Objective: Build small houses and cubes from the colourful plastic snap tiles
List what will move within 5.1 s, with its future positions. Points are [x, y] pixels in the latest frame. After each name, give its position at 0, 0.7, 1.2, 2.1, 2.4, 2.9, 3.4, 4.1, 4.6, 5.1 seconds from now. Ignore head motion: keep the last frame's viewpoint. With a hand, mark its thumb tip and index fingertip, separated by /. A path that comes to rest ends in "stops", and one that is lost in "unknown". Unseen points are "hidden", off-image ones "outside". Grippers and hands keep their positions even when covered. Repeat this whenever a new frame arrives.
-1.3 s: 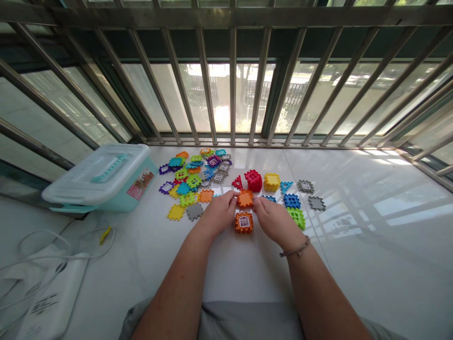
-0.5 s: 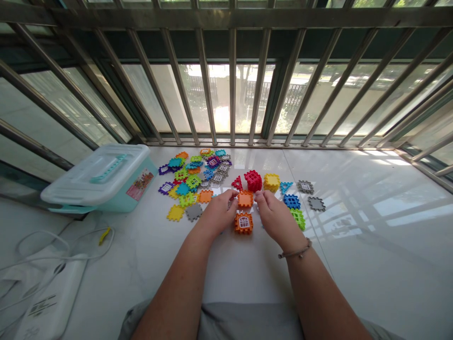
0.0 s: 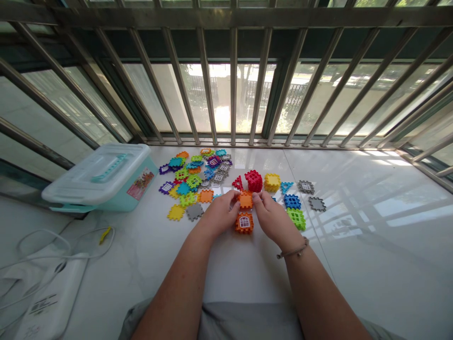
left hand: [239, 204]/[243, 197] [239, 200]/[245, 196] [242, 196]/[246, 193] [244, 201]/[247, 196] [241, 199]/[245, 196] [235, 195]/[235, 202] [238, 195]/[238, 197] [242, 195]/[241, 196] [241, 195]/[241, 195] [239, 206]/[236, 196]
right hand: [253, 194]/[253, 204] [257, 191]/[254, 202] [260, 190]/[258, 207] [256, 191]/[257, 210] [257, 191]/[256, 209] [251, 196]/[247, 205] [248, 199]/[247, 209] [250, 195]/[246, 204] [248, 195]/[246, 197] [252, 195]/[251, 199]

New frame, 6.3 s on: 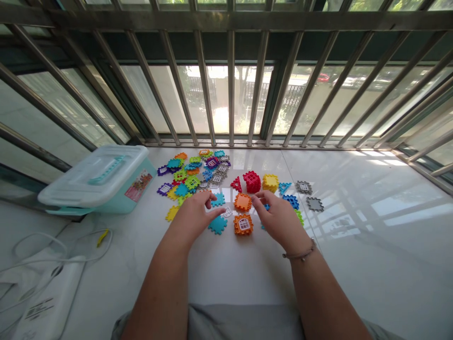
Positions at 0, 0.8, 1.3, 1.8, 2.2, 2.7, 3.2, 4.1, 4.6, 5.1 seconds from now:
teal square snap tile: [218, 225] [219, 225] [220, 226] [219, 222] [230, 205] [237, 215] [231, 224] [244, 208] [274, 208] [270, 226]
left hand: [223, 209]/[217, 203] [219, 234]/[215, 221] [221, 235]/[217, 220] [220, 228]/[217, 215] [228, 196]/[232, 195] [235, 198]/[241, 208] [242, 205]/[240, 210] [240, 196]/[239, 205] [233, 192]/[233, 196] [226, 191]/[226, 198]
right hand: [253, 199]/[253, 202] [261, 194]/[264, 209] [267, 190]/[268, 205] [261, 206]/[266, 226] [257, 201]/[262, 194] [234, 228]/[241, 196] [240, 217]/[243, 222] [244, 213]/[245, 197] [272, 215]/[272, 202] [273, 235]/[267, 220]

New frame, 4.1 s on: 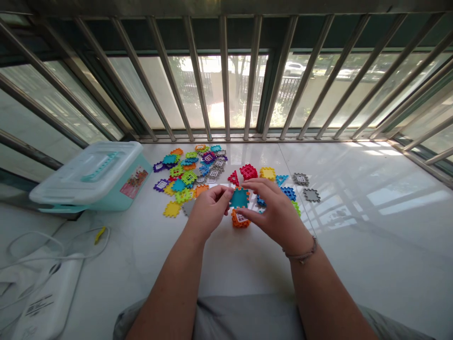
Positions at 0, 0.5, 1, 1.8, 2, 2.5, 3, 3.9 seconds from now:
teal square snap tile: [239, 198] [269, 199] [265, 218] [264, 218] stops
left hand: [236, 188]/[236, 197] [229, 185]/[229, 189] [222, 183]/[223, 191] [214, 201]/[209, 194] [213, 201]/[213, 191] [217, 205]/[216, 191] [217, 204]/[214, 192] [219, 190]/[216, 189]
right hand: [241, 205]/[241, 188] [269, 207]/[268, 193] [270, 226]/[264, 212] [267, 226]/[261, 212] [260, 212]/[262, 209] [256, 204]/[261, 209] stops

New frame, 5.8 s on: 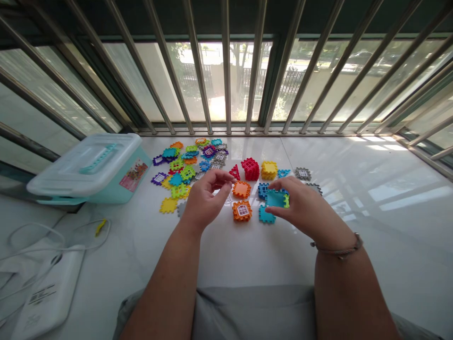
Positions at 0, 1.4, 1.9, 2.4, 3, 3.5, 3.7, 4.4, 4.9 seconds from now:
teal square snap tile: [276, 199] [266, 212] [264, 216] [264, 216] [264, 216] [264, 216] [264, 216] hidden hidden
orange square snap tile: hidden hidden [207, 203] [222, 206] [222, 206] [220, 203] [217, 196] [238, 188] [240, 189]
solid grey square snap tile: [181, 210] [181, 210] [200, 203] [210, 199] hidden hidden hidden hidden hidden
yellow square snap tile: [168, 205] [168, 205] [172, 201] [179, 199] [188, 197] stops
lime green window snap tile: [180, 191] [180, 191] [185, 187] [197, 183] stops
left hand: [230, 184]/[232, 181] [223, 186]/[225, 183] [218, 207]/[197, 189] [216, 206]/[209, 192] [221, 215]/[218, 202] [217, 206]/[215, 205] [213, 199]/[212, 200] [233, 190]/[231, 192] [231, 189]/[236, 193]
right hand: [269, 208]/[271, 191] [265, 220]/[261, 204] [260, 201]/[264, 200] [256, 203]/[261, 204] [256, 203]/[259, 204] [255, 203]/[258, 204] [255, 203]/[258, 204] [245, 201]/[247, 194] [239, 195]/[252, 188]

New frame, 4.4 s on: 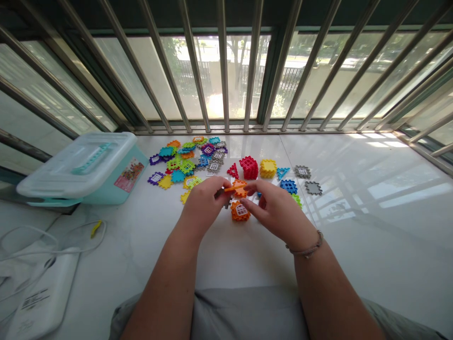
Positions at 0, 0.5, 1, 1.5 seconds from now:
left hand: [230, 190]/[229, 192] [228, 188]/[234, 192] [224, 187]/[231, 185] [226, 175]/[226, 187]
right hand: [242, 200]/[245, 194] [237, 195]/[249, 188] [235, 197]/[251, 185] [236, 196]/[257, 185]

